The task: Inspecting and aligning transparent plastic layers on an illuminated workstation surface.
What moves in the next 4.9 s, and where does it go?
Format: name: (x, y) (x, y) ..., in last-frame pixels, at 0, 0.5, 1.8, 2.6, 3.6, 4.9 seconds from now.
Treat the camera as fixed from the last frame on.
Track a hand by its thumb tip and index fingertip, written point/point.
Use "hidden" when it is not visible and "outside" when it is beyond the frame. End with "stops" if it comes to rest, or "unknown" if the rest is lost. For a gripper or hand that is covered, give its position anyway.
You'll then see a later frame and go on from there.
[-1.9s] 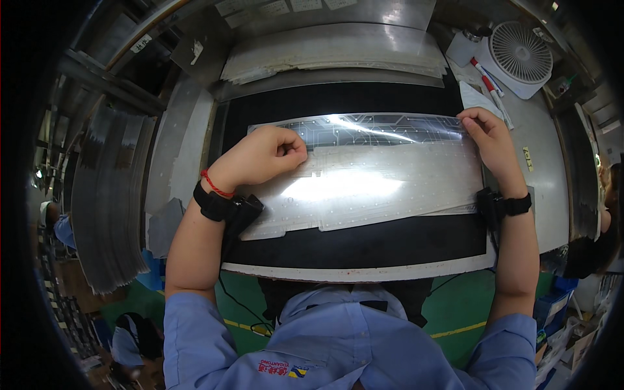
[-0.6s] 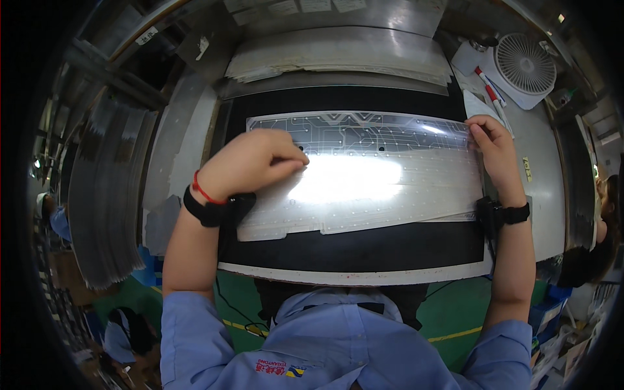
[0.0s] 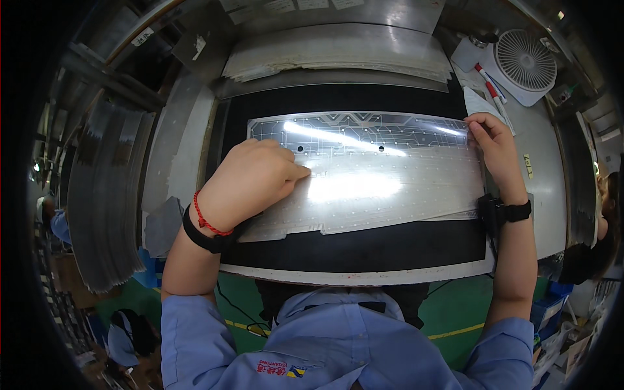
transparent circuit-printed plastic sheet: (361, 149) (362, 136) (333, 49) (333, 49) hidden hidden
transparent circuit-printed plastic sheet: hidden (359, 193) (357, 188) (365, 152) (361, 94) (368, 100)
left hand: (288, 179)/(299, 172) (248, 90)/(255, 87) (237, 86)/(251, 84) (270, 122)/(274, 116) (243, 91)/(254, 93) (243, 92)/(248, 94)
right hand: (471, 124)/(464, 123) (476, 120)/(469, 119) (459, 155)/(456, 142) (475, 125)/(470, 123) (484, 115)/(477, 115) (494, 110)/(486, 113)

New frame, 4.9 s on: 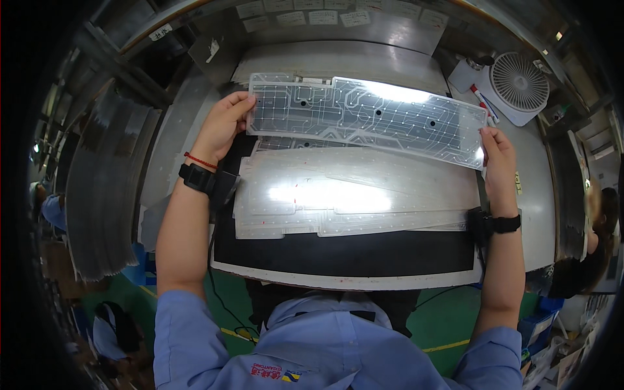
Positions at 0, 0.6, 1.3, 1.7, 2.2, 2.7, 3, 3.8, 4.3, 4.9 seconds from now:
transparent circuit-printed plastic sheet: (369, 115) (361, 118) (344, 63) (344, 63) (344, 63) (344, 63) (344, 63) (344, 63) (344, 63) hidden
transparent circuit-printed plastic sheet: (361, 171) (361, 171) (359, 161) (362, 154) (361, 153) (361, 154) (362, 153) (362, 153) (361, 151) (356, 111)
left hand: (250, 98)/(256, 101) (257, 105)/(261, 101) (239, 91)/(245, 87) (261, 101)/(268, 98) (296, 167)/(302, 162) (294, 166)/(299, 163) (296, 166)/(300, 164) (291, 174)/(303, 164) (251, 96)/(256, 99) (241, 93)/(253, 95)
right hand: (486, 129)/(478, 132) (486, 128)/(477, 132) (455, 157)/(456, 143) (459, 152)/(457, 145) (457, 152)/(455, 145) (457, 152)/(454, 144) (457, 151)/(454, 144) (457, 152)/(454, 145) (459, 149)/(457, 143) (468, 139)/(465, 129)

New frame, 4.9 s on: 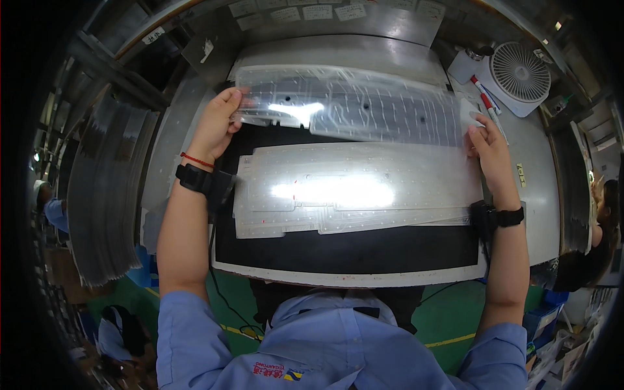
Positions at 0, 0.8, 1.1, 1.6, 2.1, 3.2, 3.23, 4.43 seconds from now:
transparent circuit-printed plastic sheet: (353, 105) (340, 57) stops
transparent circuit-printed plastic sheet: (359, 181) (365, 176) (365, 176) (366, 172) (366, 170) (365, 166) (365, 166) (358, 171)
left hand: (237, 92)/(249, 94) (324, 202)/(339, 174) (324, 205)/(333, 183) (290, 147)/(291, 127) (284, 137)/(288, 133) (267, 121)/(300, 142) (273, 126)/(303, 143) (316, 185)/(335, 171)
right hand: (469, 131)/(466, 121) (452, 155)/(451, 144) (452, 154)/(450, 143) (455, 148)/(453, 138) stops

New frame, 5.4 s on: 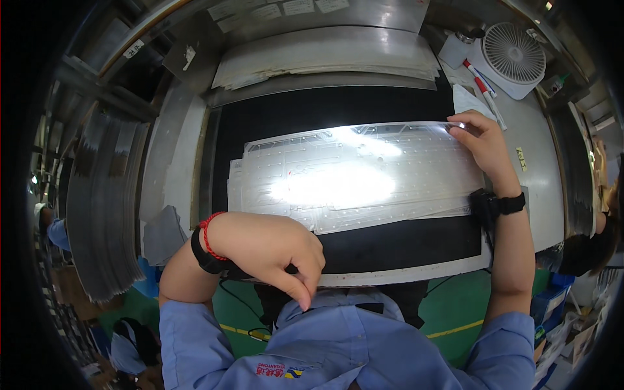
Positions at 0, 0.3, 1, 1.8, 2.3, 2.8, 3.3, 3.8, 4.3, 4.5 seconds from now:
left hand: (309, 299)/(309, 290) (285, 168)/(283, 164) (289, 171)/(286, 168) (288, 171)/(285, 168) (288, 171)/(284, 167) (287, 170)/(284, 166) (293, 172)/(283, 166) (282, 152)/(280, 164) (285, 183)/(283, 173) (285, 187)/(282, 174)

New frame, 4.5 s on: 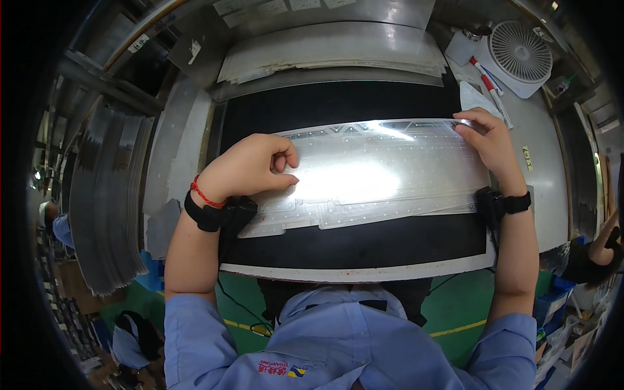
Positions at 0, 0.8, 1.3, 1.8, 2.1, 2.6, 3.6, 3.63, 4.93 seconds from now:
transparent circuit-printed plastic sheet: (364, 160) (364, 160) (363, 160) (363, 160) (363, 160) (362, 160) (362, 160) (362, 159) (363, 131)
left hand: (290, 182)/(287, 169) (291, 184)/(288, 167) (291, 182)/(288, 167) (289, 177)/(287, 167) (291, 178)/(288, 167) (282, 150)/(286, 162) (296, 182)/(280, 169) (295, 179)/(281, 168) (253, 98)/(263, 102)
right hand: (459, 130)/(455, 118) (459, 130)/(455, 118) (458, 129)/(455, 117) (459, 129)/(455, 117) (459, 130)/(455, 118) (459, 130)/(456, 118) (458, 131)/(455, 118) (458, 131)/(455, 118) (468, 119)/(466, 109)

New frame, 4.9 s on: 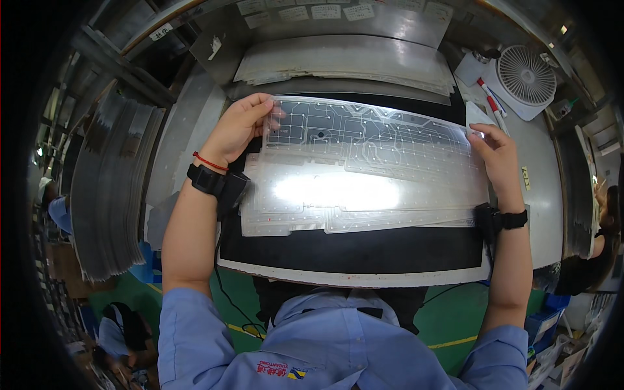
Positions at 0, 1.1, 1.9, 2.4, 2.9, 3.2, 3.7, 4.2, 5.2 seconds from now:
transparent circuit-printed plastic sheet: (372, 142) (346, 57) (346, 57) (346, 57) (346, 57) (346, 57) (346, 57) (346, 57) hidden
transparent circuit-printed plastic sheet: hidden (368, 178) (373, 169) (373, 169) (374, 169) (374, 168) (370, 164) (375, 156) (346, 56)
left hand: (269, 100)/(279, 105) (263, 97)/(273, 95) (281, 131)/(282, 121) (280, 134)/(280, 121) (279, 133)/(279, 121) (284, 130)/(284, 119) (270, 104)/(273, 103) (256, 87)/(269, 91) (260, 94)/(266, 88)
right hand: (472, 138)/(471, 129) (463, 155)/(461, 145) (470, 142)/(470, 143) (470, 142)/(471, 142) (470, 142)/(470, 141) (470, 142)/(470, 141) (465, 147)/(463, 139) (470, 140)/(468, 137) (467, 146)/(465, 131)

